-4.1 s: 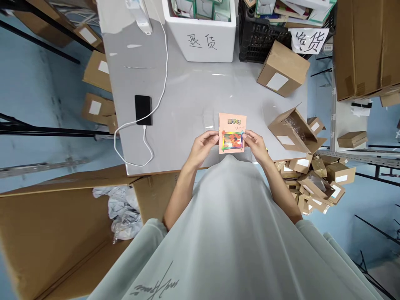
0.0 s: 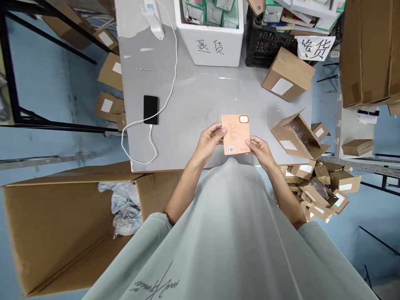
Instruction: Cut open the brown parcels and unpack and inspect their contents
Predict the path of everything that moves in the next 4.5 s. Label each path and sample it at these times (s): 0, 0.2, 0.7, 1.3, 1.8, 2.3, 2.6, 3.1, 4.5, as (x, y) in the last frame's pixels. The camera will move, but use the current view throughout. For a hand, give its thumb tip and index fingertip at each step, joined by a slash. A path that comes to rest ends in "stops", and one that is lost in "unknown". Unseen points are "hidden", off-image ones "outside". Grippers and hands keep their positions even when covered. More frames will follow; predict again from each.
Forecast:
peach booklet with red cover picture: (236, 134) (236, 133) (236, 134) (237, 134) (241, 134) (277, 29) outside stops
peach booklet with blue cover picture: (238, 131) (238, 131) (238, 131) (238, 131) (238, 131) (238, 131) (238, 131) (234, 134) (217, 139)
left hand: (228, 129)/(229, 128) (227, 128)/(229, 126) (227, 128)/(230, 125) (229, 129)/(232, 126) (238, 128)/(235, 117) (235, 110)/(234, 105) (229, 103)/(227, 101) (225, 143)/(221, 140) (217, 139)/(220, 137)
right hand: (245, 141)/(243, 141) (246, 139)/(242, 139) (245, 139)/(243, 139) (246, 140)/(243, 140) (249, 133)/(249, 131) (282, 41)/(281, 43) outside (235, 148)/(236, 137) (234, 144)/(235, 140)

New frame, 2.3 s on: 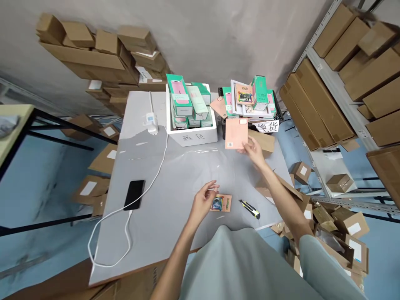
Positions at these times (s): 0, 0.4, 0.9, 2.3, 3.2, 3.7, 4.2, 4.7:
peach booklet with red cover picture: (236, 133) (245, 97) stops
peach booklet with blue cover picture: (221, 203) (221, 203) (221, 204) (202, 235) (207, 228) (201, 227) (226, 232) (218, 216)
left hand: (216, 190)/(216, 182) (210, 185)/(210, 179) (215, 212)/(211, 208) (199, 230)/(204, 221) (202, 232)/(215, 214) (191, 234)/(213, 213) (217, 234)/(217, 221) (210, 228)/(210, 218)
right hand: (241, 142)/(242, 136) (243, 109)/(247, 105) (226, 215)/(225, 201) (217, 230)/(219, 220) (214, 239)/(211, 229) (208, 250)/(207, 236) (224, 229)/(223, 221) (223, 226)/(224, 214)

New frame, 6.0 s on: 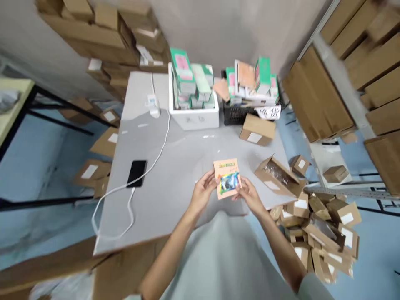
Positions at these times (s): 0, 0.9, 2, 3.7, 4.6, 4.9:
peach booklet with blue cover picture: (227, 178) (248, 73) stops
open brown box with bubble wrap: (279, 178) (279, 178) (292, 191) (355, 239) (323, 224) (323, 224)
left hand: (222, 173)/(220, 164) (244, 125)/(242, 121) (289, 198)/(283, 179) (387, 245)/(382, 234) (307, 236)/(294, 237) (259, 232)/(251, 235)
right hand: (236, 179)/(236, 172) (259, 109)/(260, 107) (319, 214)/(310, 204) (388, 280)/(375, 269) (332, 228)/(320, 221) (303, 217)/(295, 211)

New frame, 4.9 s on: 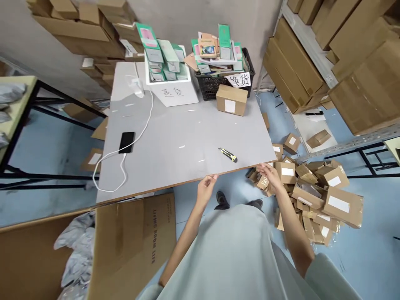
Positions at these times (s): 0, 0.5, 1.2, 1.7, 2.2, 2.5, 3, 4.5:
taped brown parcel with white label: (232, 100) (232, 100) (232, 100) (232, 100) (216, 114) (194, 137) (191, 155) (199, 153)
yellow and black utility knife: (228, 155) (228, 155) (228, 155) (228, 155) (228, 155) (228, 155) (228, 155) (225, 147)
left hand: (217, 176)/(214, 184) (198, 147)/(197, 154) (209, 106)/(207, 111) (215, 101)/(211, 97) (202, 117)/(200, 112) (176, 146)/(173, 139) (169, 165)/(166, 161) (181, 156)/(177, 151)
right hand: (261, 164)/(259, 165) (241, 138)/(241, 142) (243, 110)/(243, 114) (240, 104)/(243, 105) (226, 108)/(229, 109) (205, 128)/(208, 130) (204, 155)/(209, 156) (225, 150)/(226, 146)

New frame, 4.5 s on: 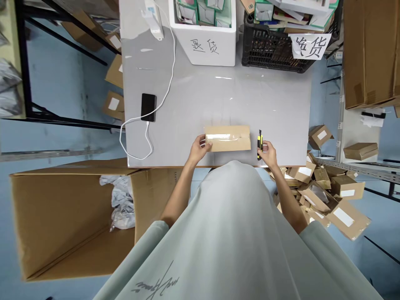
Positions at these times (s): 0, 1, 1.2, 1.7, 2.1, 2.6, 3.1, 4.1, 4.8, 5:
yellow and black utility knife: (260, 144) (218, 140) (218, 140) (217, 141) (216, 142) (214, 140) (213, 140) (261, 140) (255, 141) (254, 140)
left hand: (211, 143)/(206, 134) (215, 151)/(211, 130) (216, 151)/(211, 130) (216, 151)/(210, 130) (215, 151)/(210, 130) (215, 150)/(209, 129) (216, 149)/(209, 128) (215, 149)/(206, 129) (228, 141)/(226, 127) (229, 139)/(225, 127)
right hand: (259, 148)/(260, 142) (227, 144)/(220, 138) (226, 143)/(220, 138) (225, 142)/(219, 139) (222, 144)/(216, 142) (221, 143)/(215, 141) (220, 143)/(214, 141) (274, 143)/(264, 140) (253, 144)/(251, 138) (253, 143)/(250, 138)

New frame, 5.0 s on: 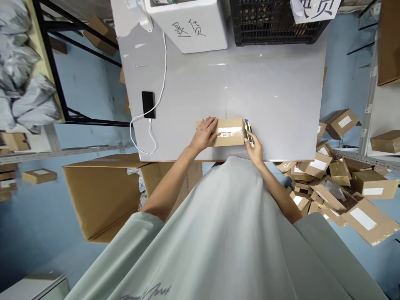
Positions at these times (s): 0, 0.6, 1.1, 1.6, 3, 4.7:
yellow and black utility knife: (249, 133) (251, 134) (251, 133) (252, 133) (254, 141) (217, 104)
left hand: (221, 133)/(219, 120) (220, 132)/(215, 118) (219, 132)/(216, 120) (219, 132)/(216, 121) (236, 146)/(236, 133) (219, 140)/(219, 141)
right hand: (246, 137)/(246, 131) (249, 138)/(250, 131) (249, 136)/(250, 129) (249, 137)/(250, 128) (253, 145)/(252, 139) (214, 111)/(219, 112)

